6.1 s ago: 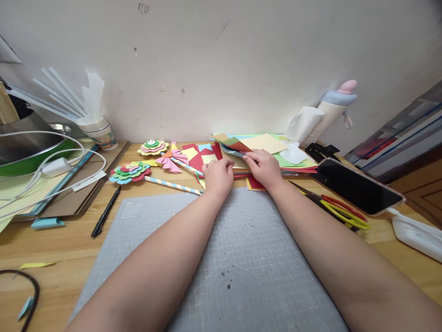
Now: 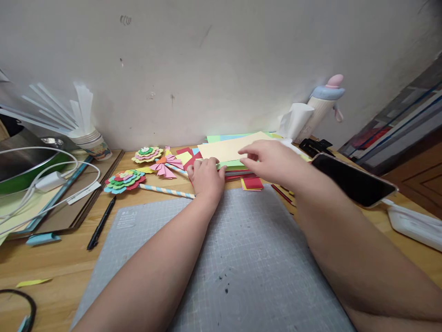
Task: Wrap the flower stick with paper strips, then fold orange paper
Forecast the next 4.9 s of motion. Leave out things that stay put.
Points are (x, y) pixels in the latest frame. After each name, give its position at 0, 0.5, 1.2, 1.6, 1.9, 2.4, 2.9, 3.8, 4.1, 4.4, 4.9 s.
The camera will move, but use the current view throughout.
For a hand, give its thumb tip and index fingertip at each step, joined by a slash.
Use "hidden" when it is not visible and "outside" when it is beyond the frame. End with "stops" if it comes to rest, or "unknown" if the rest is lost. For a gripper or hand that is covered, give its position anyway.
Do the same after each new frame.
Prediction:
orange paper sheet: hidden hidden hidden hidden hidden (230, 165) (230, 165) (236, 145) (237, 148) (233, 156) (239, 154)
bunch of colored paper sheets: (242, 150) (250, 147) stops
left hand: (223, 167)/(219, 165) (213, 170)/(221, 165) (217, 171)/(224, 170) (217, 172)/(224, 171) (215, 171)/(224, 169) (216, 172)/(223, 172) (218, 171)/(227, 164) (217, 172)/(224, 172) (216, 171)/(224, 169) (218, 173)/(225, 159) (217, 173)/(225, 171)
right hand: (244, 161)/(241, 157) (246, 157)/(239, 149) (246, 157)/(239, 145) (235, 164)/(233, 160) (233, 166)/(232, 159) (245, 158)/(236, 145) (236, 164)/(232, 162) (247, 153)/(243, 144) (245, 155)/(240, 147) (236, 163)/(237, 151) (239, 158)/(237, 151)

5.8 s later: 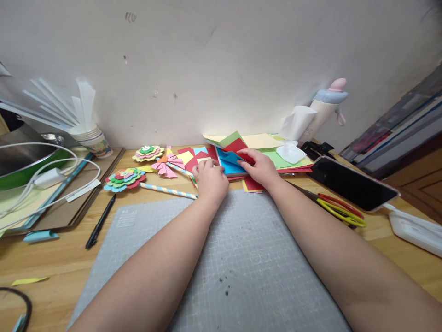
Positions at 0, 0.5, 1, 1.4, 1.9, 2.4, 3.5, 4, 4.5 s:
orange paper sheet: (241, 156) (234, 168) (234, 168) (235, 162) (234, 163) (234, 160) (213, 168) (229, 231) outside
bunch of colored paper sheets: (252, 146) (252, 146) (252, 146) (253, 147) (252, 146) (252, 146) (253, 150) (253, 156) (253, 156)
left hand: (220, 173)/(227, 173) (218, 172)/(226, 164) (218, 173)/(227, 171) (218, 173)/(228, 169) (223, 173)/(228, 171) (223, 171)/(225, 164) (180, 177)/(173, 192) unknown
right hand: (239, 161)/(237, 153) (240, 162)/(235, 154) (239, 162)/(235, 154) (236, 169)/(234, 156) (240, 164)/(235, 154) (238, 166)/(236, 154) (248, 162)/(237, 162) (256, 187)/(241, 181) outside

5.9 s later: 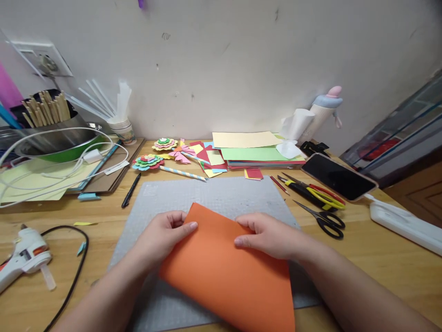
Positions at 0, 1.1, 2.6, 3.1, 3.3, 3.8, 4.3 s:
orange paper sheet: (231, 272) (236, 261) (233, 272) (233, 273) (231, 273) (224, 275) (228, 274)
left hand: (200, 221)/(197, 230) (202, 217)/(196, 224) (208, 234)/(210, 237) (209, 237)/(210, 246) (199, 230)/(199, 236) (192, 225)/(177, 237) (197, 241)/(181, 243)
right hand: (236, 243)/(234, 243) (254, 198)/(255, 203) (234, 240)/(214, 237) (233, 248)/(215, 245) (233, 249)/(215, 245) (231, 250)/(217, 243) (238, 251)/(241, 231)

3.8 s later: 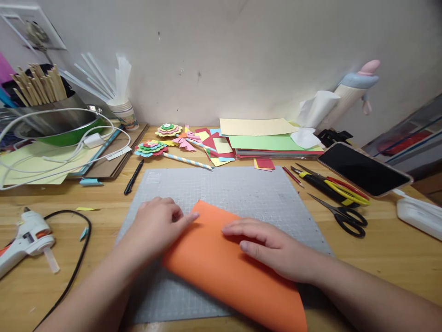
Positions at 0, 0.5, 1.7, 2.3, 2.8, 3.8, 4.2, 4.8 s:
orange paper sheet: (231, 269) (235, 268) (227, 218) (224, 218) (228, 219) (228, 236) (231, 237) (232, 239)
left hand: (197, 215)/(181, 226) (202, 232)/(185, 232) (184, 189)/(179, 191) (186, 190)/(188, 187) (189, 192)/(187, 190) (192, 204)/(192, 201) (189, 206)/(192, 208) (189, 209)/(194, 207)
right hand: (240, 245)/(224, 235) (247, 245)/(249, 224) (261, 201)/(247, 194) (255, 201)/(246, 196) (260, 197)/(250, 193) (258, 208)/(246, 205) (260, 210)/(250, 210) (261, 213)/(251, 214)

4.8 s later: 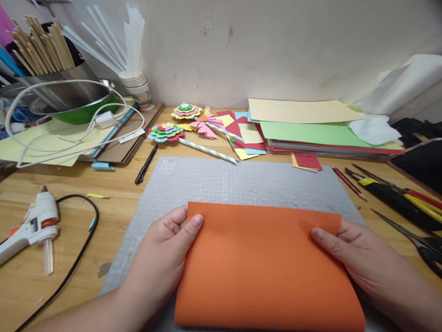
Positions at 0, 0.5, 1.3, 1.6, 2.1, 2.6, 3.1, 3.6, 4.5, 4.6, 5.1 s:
orange paper sheet: (266, 265) (267, 265) (259, 268) (260, 267) (261, 267) (261, 266) (261, 267) (262, 267) (273, 272) (279, 280) (296, 309)
left hand: (210, 219)/(214, 211) (211, 214)/(216, 209) (208, 211)/(211, 213) (208, 212)/(211, 212) (208, 211)/(211, 212) (210, 213)/(213, 213) (210, 216)/(214, 212) (210, 214)/(214, 207) (218, 220)/(211, 223) (221, 232)/(213, 231) (226, 242)/(225, 251)
right hand: (308, 232)/(286, 226) (306, 228)/(287, 225) (309, 227)/(288, 216) (307, 228)/(288, 217) (309, 227)/(288, 216) (310, 227)/(291, 217) (308, 226)/(289, 217) (308, 225)/(290, 218) (314, 217)/(302, 223) (315, 219)/(304, 225) (322, 233)/(303, 231)

